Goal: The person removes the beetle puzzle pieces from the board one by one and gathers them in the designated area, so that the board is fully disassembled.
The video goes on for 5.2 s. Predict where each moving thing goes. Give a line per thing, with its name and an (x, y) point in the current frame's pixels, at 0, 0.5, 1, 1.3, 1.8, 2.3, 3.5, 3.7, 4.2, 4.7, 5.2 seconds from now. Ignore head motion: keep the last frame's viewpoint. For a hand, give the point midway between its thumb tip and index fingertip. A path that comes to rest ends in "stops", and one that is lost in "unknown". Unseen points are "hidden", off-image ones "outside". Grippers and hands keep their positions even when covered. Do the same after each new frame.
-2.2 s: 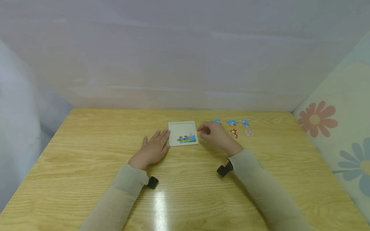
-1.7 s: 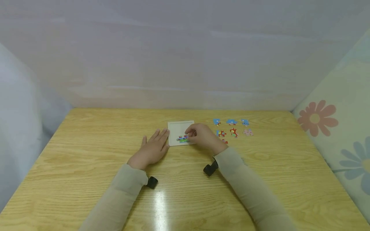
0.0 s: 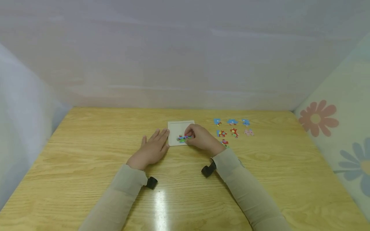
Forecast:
green and blue puzzle piece with dark spots: (182, 139) (183, 139) (183, 139) (184, 138) (191, 136) (205, 137) (237, 142) stops
right hand: (181, 139) (182, 135) (182, 136) (183, 134) (190, 133) (204, 133) (235, 137) (236, 138) (236, 139) (233, 137) (215, 133)

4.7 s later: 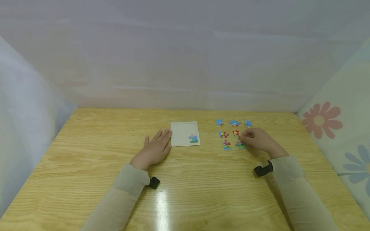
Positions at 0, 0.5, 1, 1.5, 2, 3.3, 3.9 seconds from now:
right hand: (236, 139) (218, 134) (200, 136) (191, 138) stops

